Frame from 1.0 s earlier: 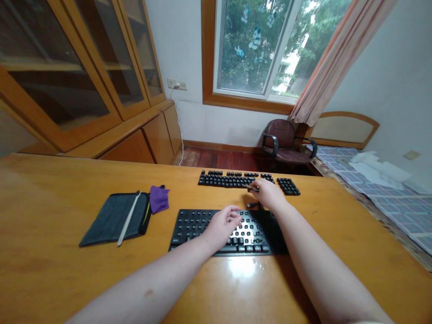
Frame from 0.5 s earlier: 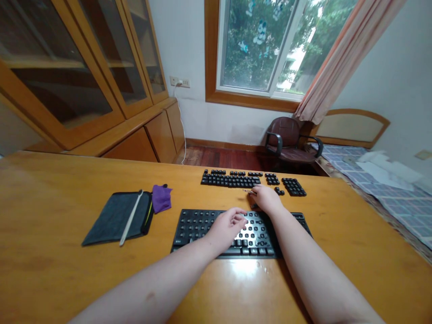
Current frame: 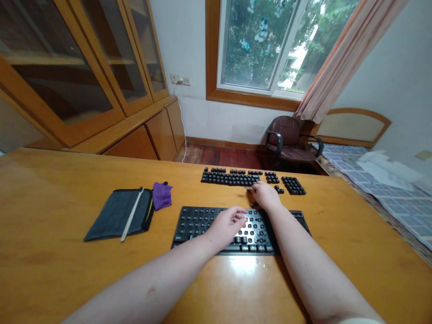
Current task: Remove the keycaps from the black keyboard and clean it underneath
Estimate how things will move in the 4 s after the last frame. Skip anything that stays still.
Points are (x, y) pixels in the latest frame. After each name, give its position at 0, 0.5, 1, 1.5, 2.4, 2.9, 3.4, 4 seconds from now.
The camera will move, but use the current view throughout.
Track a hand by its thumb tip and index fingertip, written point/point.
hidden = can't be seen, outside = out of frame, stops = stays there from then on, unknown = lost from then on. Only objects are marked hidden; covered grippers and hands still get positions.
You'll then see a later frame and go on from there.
wire keycap puller: (251, 188) (251, 187) (251, 186) (265, 181) (264, 186) (262, 198) (258, 218) (255, 226)
left hand: (246, 221)/(247, 215) (245, 221)/(247, 215) (246, 220)/(247, 215) (246, 221)/(247, 215) (246, 220)/(247, 216) (243, 218)/(246, 214) (240, 214)/(244, 212) (238, 222)/(246, 215)
right hand: (252, 190)/(251, 191) (252, 188)/(251, 190) (251, 188)/(251, 189) (262, 184)/(262, 181) (263, 190)/(263, 189) unknown

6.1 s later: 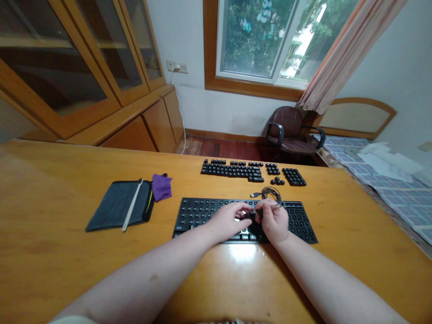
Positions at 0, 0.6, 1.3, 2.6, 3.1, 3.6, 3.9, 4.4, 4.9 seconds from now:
wire keycap puller: (266, 208) (267, 211) (271, 210) (247, 184) (249, 183) (249, 182) (249, 183) (249, 182) (248, 190)
black keycap: (248, 215) (246, 214) (242, 203) (243, 187) (245, 183) (245, 182) stops
left hand: (248, 220)/(253, 211) (249, 220)/(256, 214) (241, 204)/(243, 200) (239, 200)/(240, 195) (241, 200)/(241, 197) (242, 201)/(242, 198) (243, 202)/(242, 198) (243, 202)/(242, 198) (244, 211)/(249, 207)
right hand: (265, 204)/(257, 210) (262, 214)/(251, 217) (269, 210)/(257, 213) (245, 187)/(245, 188) (249, 184)/(248, 186) (249, 181)/(248, 184) (248, 182)/(247, 183) (247, 183)/(246, 180) (245, 190)/(245, 191)

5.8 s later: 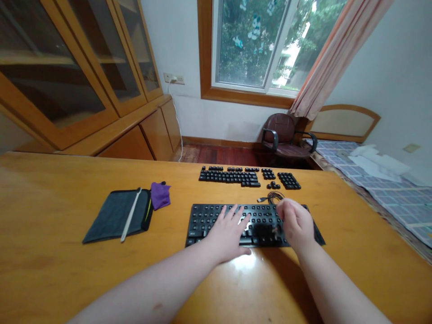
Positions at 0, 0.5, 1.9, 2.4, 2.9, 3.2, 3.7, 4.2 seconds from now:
black keyboard: (253, 225) (254, 224) (256, 225) (256, 225) (256, 225) (256, 225) (256, 220) (256, 216)
wire keycap puller: (279, 212) (260, 218) (293, 186) (281, 194) (280, 194) (273, 195) (291, 178) (263, 198)
left hand: (254, 256)/(251, 216) (253, 247)/(256, 224) (246, 259)/(249, 207) (247, 256)/(249, 207) (247, 255)/(249, 207) (247, 254)/(248, 206) (249, 247)/(246, 205) (248, 234)/(241, 202)
right hand: (280, 202)/(275, 216) (261, 213)/(262, 225) (291, 189)/(285, 187) (277, 196)/(280, 200) (277, 199)/(283, 203) (270, 200)/(274, 204) (287, 179)/(282, 184) (252, 201)/(251, 207)

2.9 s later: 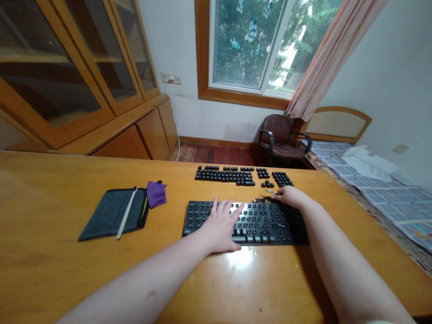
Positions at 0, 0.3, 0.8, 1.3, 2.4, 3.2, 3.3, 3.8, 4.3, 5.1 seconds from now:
black keyboard: (249, 222) (249, 222) (249, 217) (249, 213) stops
wire keycap puller: (273, 193) (267, 194) (284, 177) (256, 195) (251, 216) (253, 212) (253, 212) (253, 213) (264, 208) (258, 217)
left hand: (241, 250)/(243, 205) (241, 250)/(242, 204) (243, 243)/(240, 203) (242, 231)/(235, 200) (243, 233)/(239, 206) (243, 233)/(243, 208) (243, 233)/(243, 208) (243, 233)/(244, 209) (243, 226)/(242, 204) (239, 221)/(245, 214)
right hand: (271, 197)/(276, 201) (264, 198)/(268, 202) (280, 177)/(275, 183) (246, 199)/(245, 205) (241, 219)/(241, 221) (246, 215)/(244, 217) (246, 214)/(245, 217) (249, 211)/(248, 217) (255, 208)/(250, 212) (247, 222)/(242, 219)

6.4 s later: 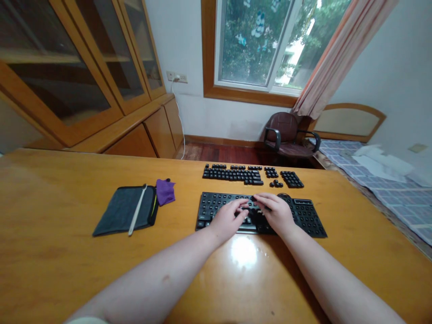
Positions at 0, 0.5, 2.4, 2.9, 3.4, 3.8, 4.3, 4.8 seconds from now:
wire keycap puller: (260, 210) (242, 186) (287, 187) (263, 205) (258, 204) (256, 214) (257, 215) (265, 207)
black keycap: (253, 198) hidden (242, 182) stops
left hand: (246, 212)/(249, 201) (247, 214)/(252, 210) (252, 227)/(253, 212) stops
right hand: (257, 203)/(251, 198) (241, 186)/(241, 185) (279, 191)/(272, 186) (260, 206)/(257, 211) (255, 207)/(253, 212) (253, 213)/(248, 213) (248, 217)/(245, 217) (259, 206)/(257, 215)

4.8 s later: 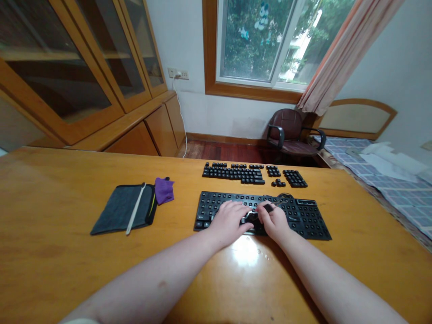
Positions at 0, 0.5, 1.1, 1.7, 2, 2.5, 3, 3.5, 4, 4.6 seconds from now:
wire keycap puller: (267, 208) (267, 212) (266, 215) (272, 213) (268, 214) (253, 215) (238, 179) stops
black keycap: (250, 216) (246, 215) (246, 213) (242, 200) (241, 202) (244, 205) (236, 181) (237, 183) (237, 181) (237, 179)
left hand: (252, 227)/(253, 210) (248, 220)/(251, 214) (247, 214)/(252, 210) (238, 202)/(243, 200) (239, 203)/(243, 198) (241, 206)/(247, 200) stops
right hand: (260, 207)/(258, 216) (257, 213)/(251, 215) (255, 216)/(250, 216) (260, 212)/(252, 208) (258, 215)/(251, 214) (249, 215)/(244, 210) (239, 182)/(238, 181) (238, 184)/(238, 184) (238, 183)/(238, 182) (239, 181)/(239, 180)

